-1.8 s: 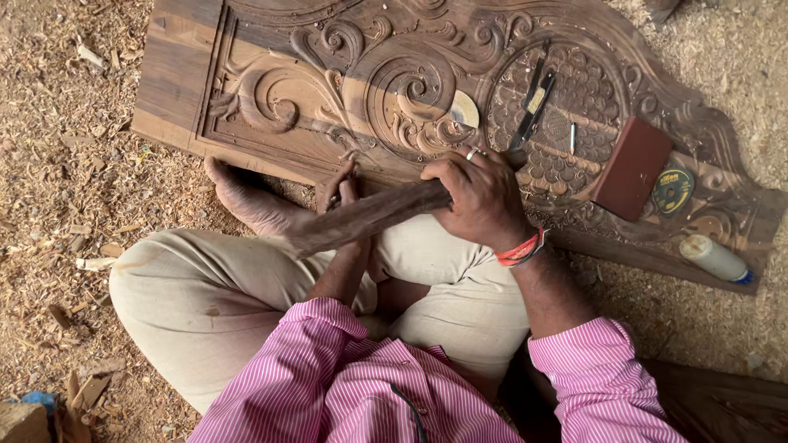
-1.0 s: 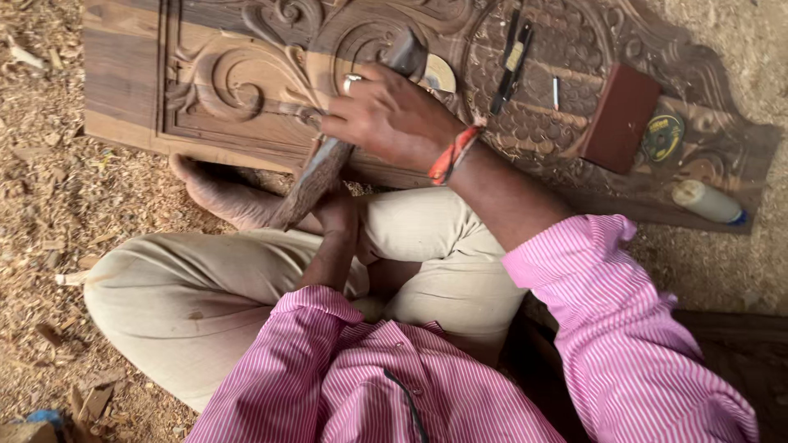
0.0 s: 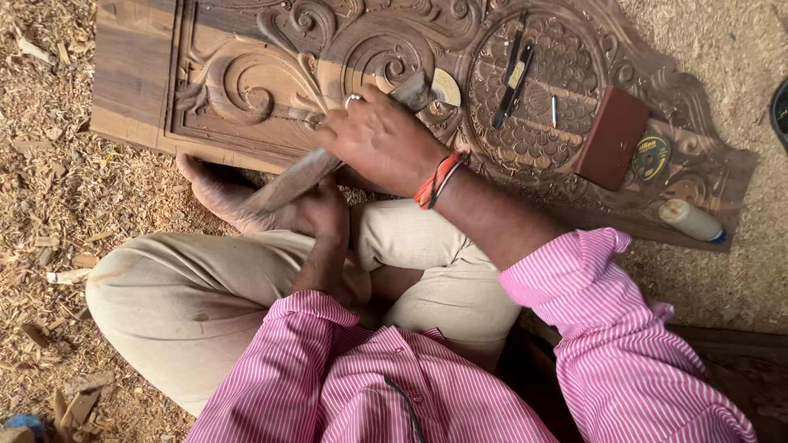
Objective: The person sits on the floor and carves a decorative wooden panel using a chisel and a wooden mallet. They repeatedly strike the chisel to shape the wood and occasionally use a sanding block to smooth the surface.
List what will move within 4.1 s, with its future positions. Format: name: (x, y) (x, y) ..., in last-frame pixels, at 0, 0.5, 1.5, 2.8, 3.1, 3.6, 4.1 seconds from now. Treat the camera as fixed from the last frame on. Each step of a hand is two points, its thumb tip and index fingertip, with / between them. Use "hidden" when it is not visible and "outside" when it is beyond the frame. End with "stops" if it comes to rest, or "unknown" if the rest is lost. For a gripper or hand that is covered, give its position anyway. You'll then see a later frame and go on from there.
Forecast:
flat dark wooden mallet: (332, 150) (307, 152) (285, 144) (277, 118) (299, 112) (296, 106) (308, 112)
thin metal carving chisel: hidden hidden hidden hidden (319, 136) (301, 136) (314, 142)
left hand: (322, 164)/(315, 159) (325, 162)/(318, 155) (332, 153)/(330, 147) (341, 142)/(332, 142) (341, 141)/(330, 139) (320, 136)/(307, 138) (327, 143)/(316, 139)
right hand: (344, 143)/(330, 134) (339, 149)/(283, 143) (341, 142)/(273, 130) (347, 136)/(285, 96) (364, 126)/(308, 88) (364, 167)/(346, 98) (350, 168)/(350, 104)

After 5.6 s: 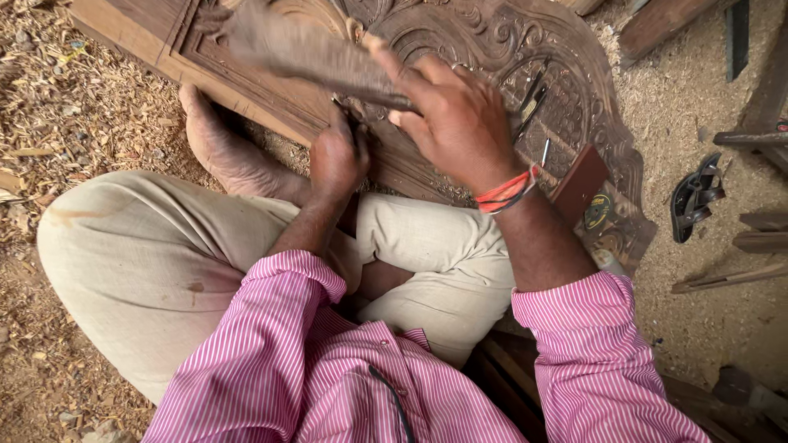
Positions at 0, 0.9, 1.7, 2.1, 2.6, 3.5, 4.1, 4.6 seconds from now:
flat dark wooden mallet: (357, 71) (396, 109) (373, 89) (469, 93) (560, 249) (567, 311) (555, 261) (514, 234)
thin metal carving chisel: (347, 116) (358, 138) (353, 127) (337, 111) (318, 149) (464, 198) (462, 175) (458, 179)
left hand: (362, 129)/(345, 119) (367, 135)/(356, 133) (369, 141)/(353, 135) (351, 116)/(340, 110) (331, 148)/(314, 127) (466, 204)/(463, 192) (452, 174)/(448, 169) (449, 170)/(452, 174)
right hand: (399, 121)/(382, 56) (418, 138)/(391, 81) (414, 136)/(390, 77) (469, 175)/(483, 120) (563, 262)/(544, 236) (534, 360)/(523, 338) (534, 283)/(554, 264) (503, 245)/(527, 234)

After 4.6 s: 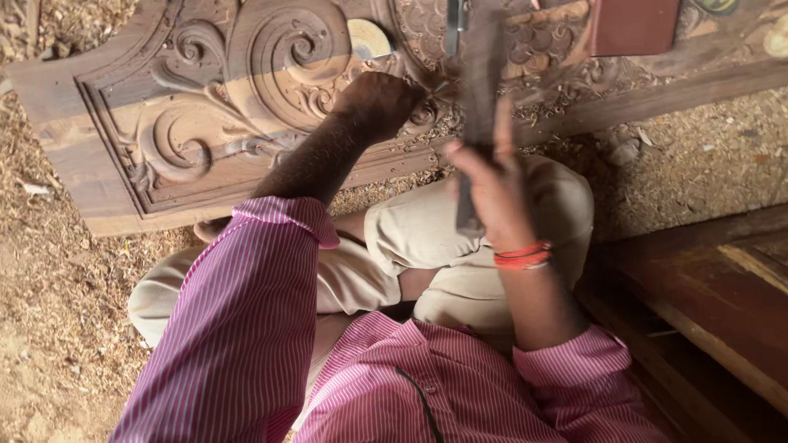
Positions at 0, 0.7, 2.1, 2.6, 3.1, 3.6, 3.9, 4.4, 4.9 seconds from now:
flat dark wooden mallet: (480, 117) (460, 124) (451, 151) (473, 143) (503, 137) (441, 152) (442, 159) (467, 150) (484, 149)
thin metal carving chisel: (428, 95) (425, 104) (424, 112) (424, 119) (422, 120) (413, 123) (419, 127) (412, 131) (409, 134)
left hand: (406, 99)/(420, 96) (409, 107)/(415, 106) (404, 116)/(421, 108) (398, 123)/(415, 123) (398, 124)/(404, 125) (386, 126)/(406, 124) (390, 129)/(401, 130) (383, 132)/(390, 136) (388, 135)/(397, 136)
right hand: (457, 147)/(516, 94) (447, 149)/(495, 91) (441, 163)/(497, 120) (456, 168)/(508, 131) (437, 169)/(495, 134) (428, 176)/(473, 136) (426, 179)/(475, 137) (443, 173)/(470, 154) (423, 179)/(479, 144)

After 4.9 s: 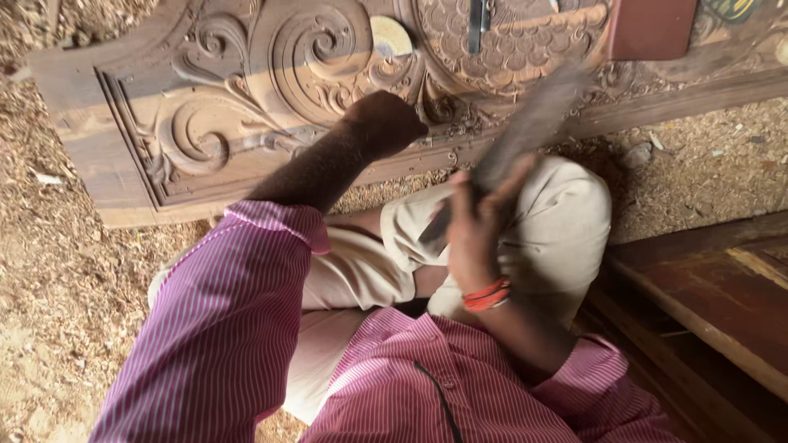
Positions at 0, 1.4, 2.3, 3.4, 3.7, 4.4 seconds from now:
flat dark wooden mallet: (507, 150) (508, 156) (441, 185) (477, 170) (489, 154) (445, 146)
thin metal carving chisel: (428, 133) (422, 142) (412, 154) (361, 135) (259, 135) (288, 161)
left hand: (407, 133)/(416, 134) (403, 135)/(409, 141) (404, 144)/(402, 145) (364, 134)/(363, 131) (266, 131)/(261, 127) (298, 159)/(287, 166)
right hand: (445, 178)/(502, 145) (446, 196)/(470, 183) (428, 198)/(431, 191) (474, 204)/(474, 170) (472, 201)/(475, 167) (426, 209)/(427, 188)

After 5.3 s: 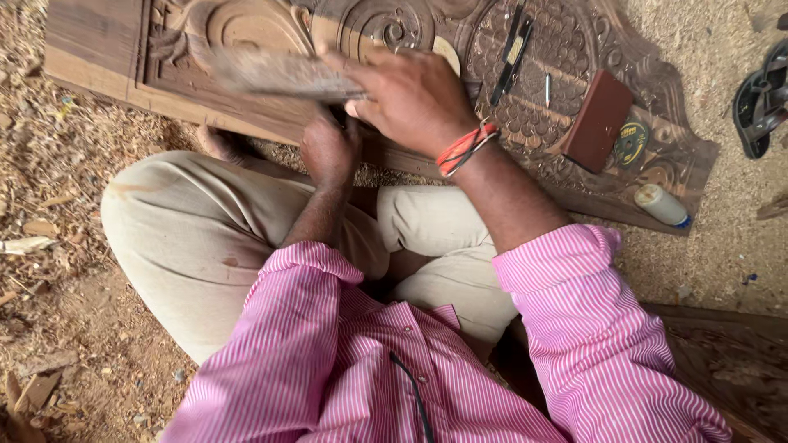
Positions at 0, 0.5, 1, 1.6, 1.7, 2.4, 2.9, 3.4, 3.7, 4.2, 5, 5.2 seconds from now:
flat dark wooden mallet: (339, 80) (321, 73) (303, 71) (298, 72) (302, 73) (324, 77) (361, 88) (358, 95) (372, 96) (534, 158) (501, 176) (495, 173)
thin metal carving chisel: (337, 117) (339, 121) (329, 119) (333, 118) (335, 119) (342, 123) (344, 125) (344, 127) (345, 129) (301, 98) (278, 146) (298, 152)
left hand: (354, 116)/(334, 125) (351, 119)/(324, 109) (339, 116)/(312, 110) (345, 116)/(316, 106) (347, 118)/(319, 110) (352, 122)/(324, 112) (354, 122)/(336, 129) (354, 127)/(334, 127) (357, 123)/(339, 124) (309, 93)/(293, 92) (286, 145)/(270, 133) (295, 151)/(280, 132)
right hand: (356, 108)/(331, 47) (349, 111)/(324, 38) (344, 113)/(323, 34) (336, 108)/(313, 39) (336, 108)/(313, 41) (345, 110)/(325, 47) (358, 113)/(333, 60) (357, 119)/(330, 64) (368, 119)/(344, 67) (545, 170)/(510, 155) (492, 192)/(480, 184) (482, 181)/(473, 176)

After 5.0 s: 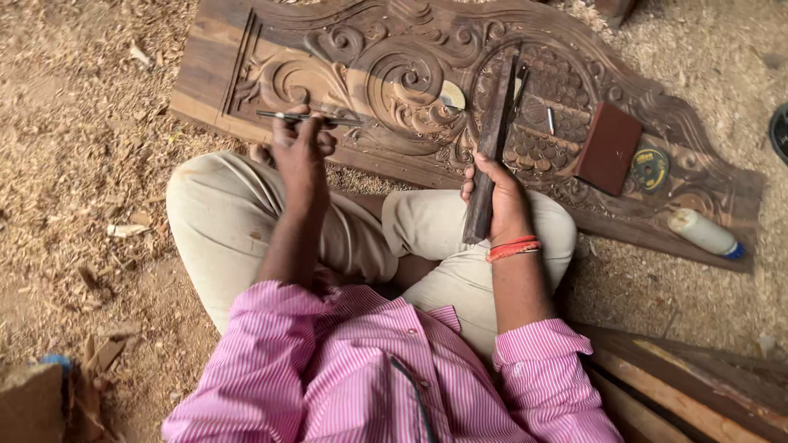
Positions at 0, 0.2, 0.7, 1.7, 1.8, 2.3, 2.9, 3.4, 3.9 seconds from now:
flat dark wooden mallet: (491, 148) (489, 150) (489, 116) (481, 116) (479, 116) (415, 53) (335, 33) (350, 43) (347, 34)
thin metal carving chisel: (309, 118) (322, 114) (309, 89) (342, 87) (342, 90) (337, 91) (343, 91) (349, 98) (346, 89)
left hand: (315, 116)/(304, 109) (320, 111)/(310, 98) (323, 87)/(317, 86) (348, 90)/(332, 79) (351, 93)/(332, 80) (353, 97)/(335, 93) (355, 97)/(332, 83) (357, 99)/(340, 89) (358, 103)/(344, 95)
right hand: (484, 161)/(476, 158) (477, 156)/(471, 157) (478, 128)/(475, 130) (473, 137)/(470, 130) (472, 138)/(470, 131) (407, 94)/(417, 64) (356, 57)/(328, 8) (368, 60)/(341, 24) (362, 56)/(344, 21)

